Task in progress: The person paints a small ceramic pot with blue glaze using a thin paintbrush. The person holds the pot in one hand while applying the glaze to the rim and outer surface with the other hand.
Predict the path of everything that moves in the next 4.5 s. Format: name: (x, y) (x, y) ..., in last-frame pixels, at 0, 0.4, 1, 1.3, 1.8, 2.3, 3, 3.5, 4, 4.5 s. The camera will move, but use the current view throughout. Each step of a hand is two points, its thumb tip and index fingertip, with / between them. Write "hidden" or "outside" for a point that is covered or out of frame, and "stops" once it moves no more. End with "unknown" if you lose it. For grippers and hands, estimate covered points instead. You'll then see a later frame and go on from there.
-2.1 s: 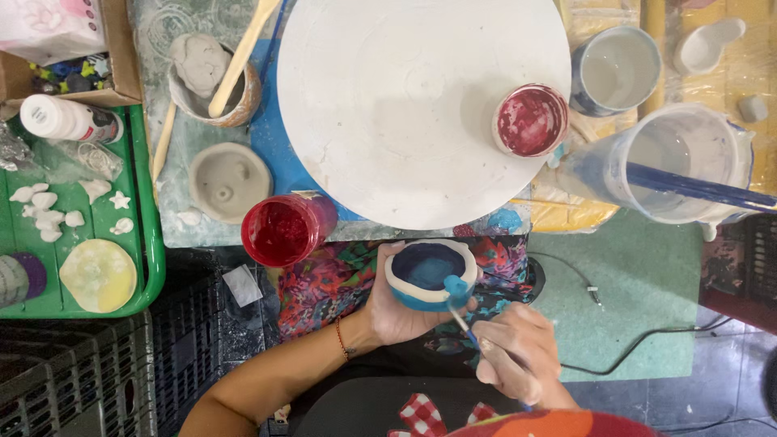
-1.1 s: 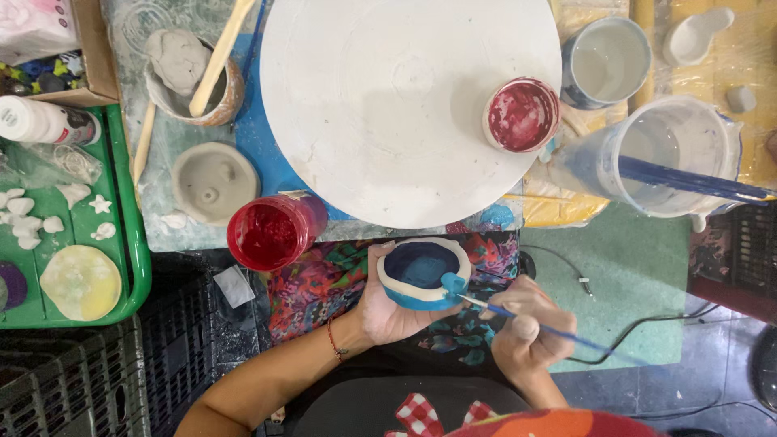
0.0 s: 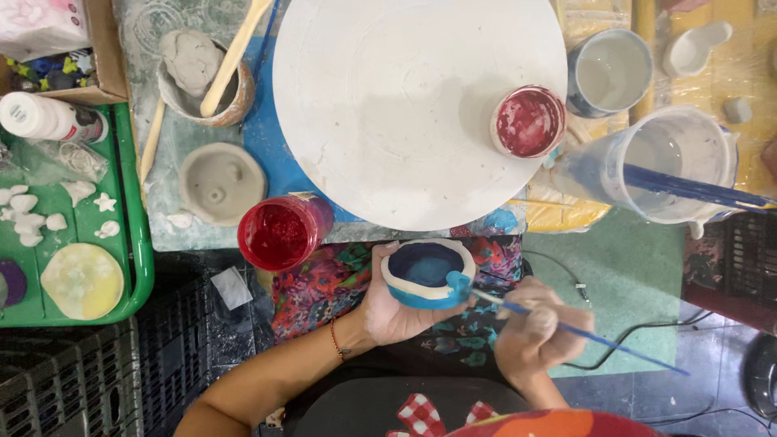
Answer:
thin blue paintbrush: (571, 329) (600, 301) (590, 273) (586, 269) (592, 264) (595, 263) (592, 342) (577, 332) (571, 321) (656, 366)
left hand: (393, 235)/(456, 246) (391, 239)/(464, 256) (388, 237)/(461, 250) (391, 236)/(463, 249) (392, 236)/(464, 254) (393, 238)/(464, 258) (392, 237)/(466, 253) (395, 237)/(468, 257) (394, 235)/(467, 253) (392, 232)/(475, 260)
right hand: (547, 326)/(538, 316) (572, 270)/(581, 271) (558, 232)/(561, 240) (555, 230)/(560, 238) (556, 231)/(558, 238) (558, 234)/(562, 238) (575, 341)/(574, 322) (556, 324)/(556, 313) (557, 315)/(554, 308) (651, 361)/(716, 368)

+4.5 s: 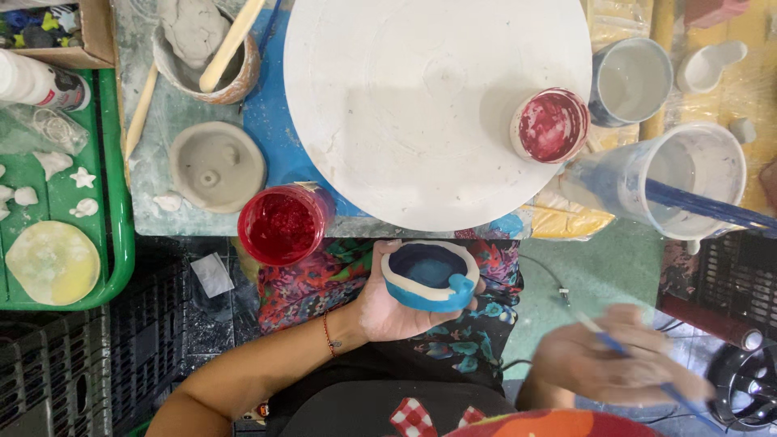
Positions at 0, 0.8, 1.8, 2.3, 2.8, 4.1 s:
thin blue paintbrush: (643, 370) (726, 263) (594, 272) (581, 276) (588, 281) (594, 274)
right hand: (640, 366)/(698, 373) (753, 265)/(736, 260) (589, 257)/(573, 254) (569, 267)/(565, 253) (577, 268)/(571, 257) (578, 262)/(570, 252)

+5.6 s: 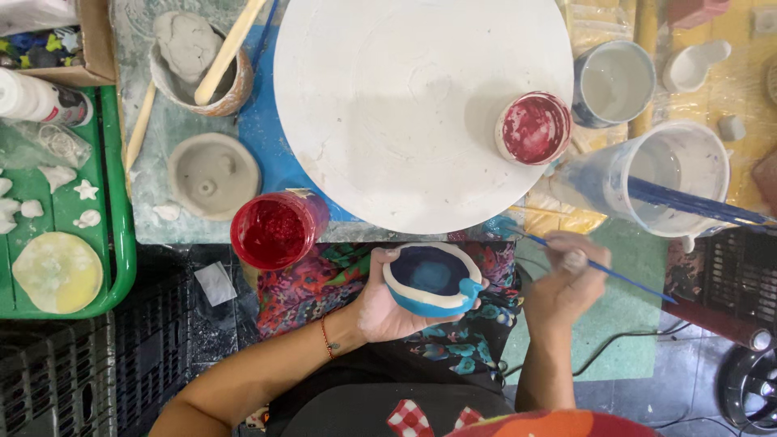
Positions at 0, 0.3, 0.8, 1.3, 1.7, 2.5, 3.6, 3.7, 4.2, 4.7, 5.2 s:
thin blue paintbrush: (588, 262) (607, 277) (575, 338) (571, 339) (573, 334) (563, 342) (572, 341) (562, 339) (573, 348) (601, 331) (571, 346)
right hand: (574, 247)/(561, 242) (610, 272)/(595, 262) (584, 339)/(565, 323) (585, 343)/(564, 325) (585, 338)/(562, 320) (566, 347)/(545, 327) (594, 349)/(558, 325) (574, 349)/(545, 325) (593, 356)/(557, 330) (621, 338)/(588, 321) (577, 353)/(558, 328)

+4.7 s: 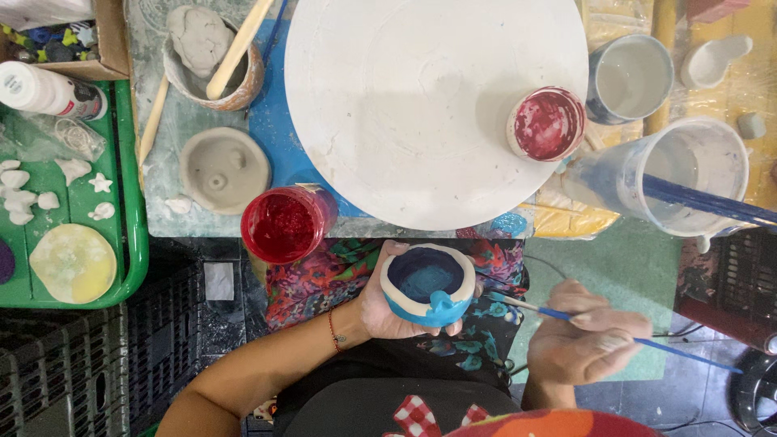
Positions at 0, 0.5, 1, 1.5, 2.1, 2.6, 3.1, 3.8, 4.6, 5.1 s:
small blue-glazed ceramic pot: (427, 285) (432, 275) (432, 276) (439, 287) (441, 290) (441, 289) (440, 295) (427, 305) (429, 305) (435, 306)
thin blue paintbrush: (611, 333) (580, 347) (583, 324) (585, 379) (571, 374) (572, 374) (552, 364) (529, 362) (518, 346) (530, 354)
left hand: (404, 238)/(474, 263) (394, 240)/(464, 251) (393, 241)/(462, 252) (399, 267)/(451, 267) (405, 283)/(444, 275) (408, 285)/(441, 281) (411, 298)/(423, 277) (446, 385)/(404, 259) (454, 384)/(410, 262) (462, 385)/(429, 264)
right hand: (632, 341)/(598, 323) (586, 354)/(566, 329) (589, 327)/(566, 310) (624, 405)/(608, 366) (595, 398)/(580, 360) (581, 392)/(579, 362) (543, 348)/(545, 348) (512, 360)/(533, 355) (505, 336)/(518, 324) (495, 336)/(512, 314)

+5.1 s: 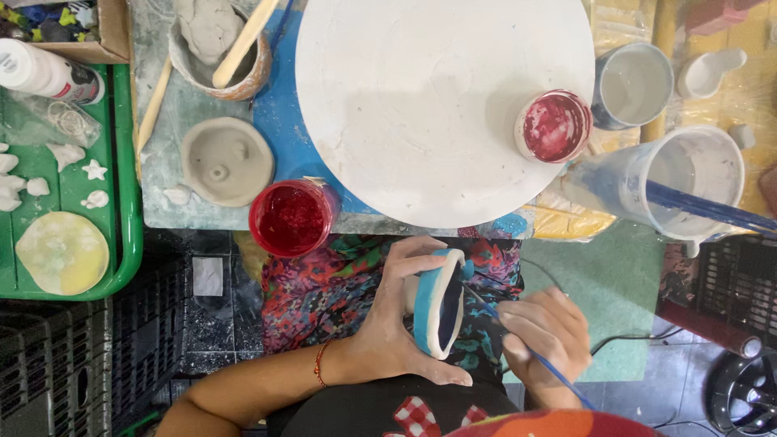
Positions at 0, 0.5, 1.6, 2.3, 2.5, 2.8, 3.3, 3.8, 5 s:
small blue-glazed ceramic pot: (439, 303) (436, 303) (440, 303) (440, 304) (440, 303) (430, 304) (423, 307) stops
thin blue paintbrush: (534, 353) (514, 343) (563, 281) (558, 306) (571, 310) (615, 296) (599, 310) (586, 302) (563, 296)
left hand: (464, 383)/(436, 261) (463, 386)/(435, 262) (464, 375)/(446, 269) (463, 373)/(449, 264) (460, 370)/(446, 267) (417, 321)/(441, 258) (394, 317)/(432, 265) (383, 304)/(430, 263) (372, 285)/(425, 257)
right hand: (500, 335)/(516, 313) (482, 328)/(499, 306) (546, 281)/(534, 271) (531, 300)/(530, 285) (549, 308)/(539, 286) (622, 298)/(592, 286) (602, 313)/(573, 298) (593, 307)/(565, 298) (584, 291)/(553, 297)

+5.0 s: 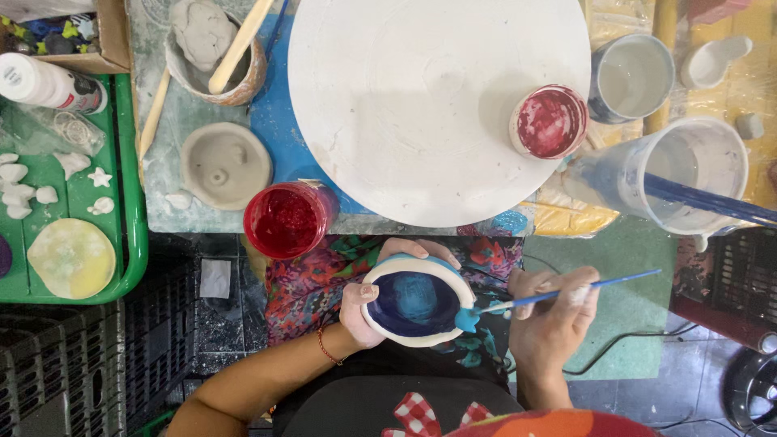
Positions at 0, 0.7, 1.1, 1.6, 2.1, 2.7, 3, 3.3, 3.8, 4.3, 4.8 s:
small blue-glazed ceramic pot: (418, 301) (414, 291) (414, 291) (412, 288) (415, 286) (420, 292) (429, 296) (425, 290) (428, 291) (442, 321) (434, 308)
thin blue paintbrush: (565, 293) (579, 325) (588, 357) (580, 353) (581, 347) (611, 333) (596, 344) (596, 343) (601, 334) (581, 332) (523, 317)
left hand: (369, 284)/(423, 255) (360, 244)/(429, 247) (350, 266)/(410, 234) (347, 267)/(404, 232) (349, 268)/(399, 235) (360, 278)/(410, 236) (372, 292)/(417, 242) (363, 283)/(402, 243) (371, 290)/(416, 231) (449, 401)/(408, 268) (468, 366)/(387, 325)
right hand: (585, 288)/(555, 294) (608, 331)/(573, 320) (612, 366)/(587, 337) (601, 366)/(578, 327) (605, 358)/(593, 329) (636, 337)/(601, 323) (606, 349)/(589, 324) (608, 344)/(590, 320) (617, 330)/(595, 316) (591, 359)/(579, 321) (460, 389)/(507, 294)

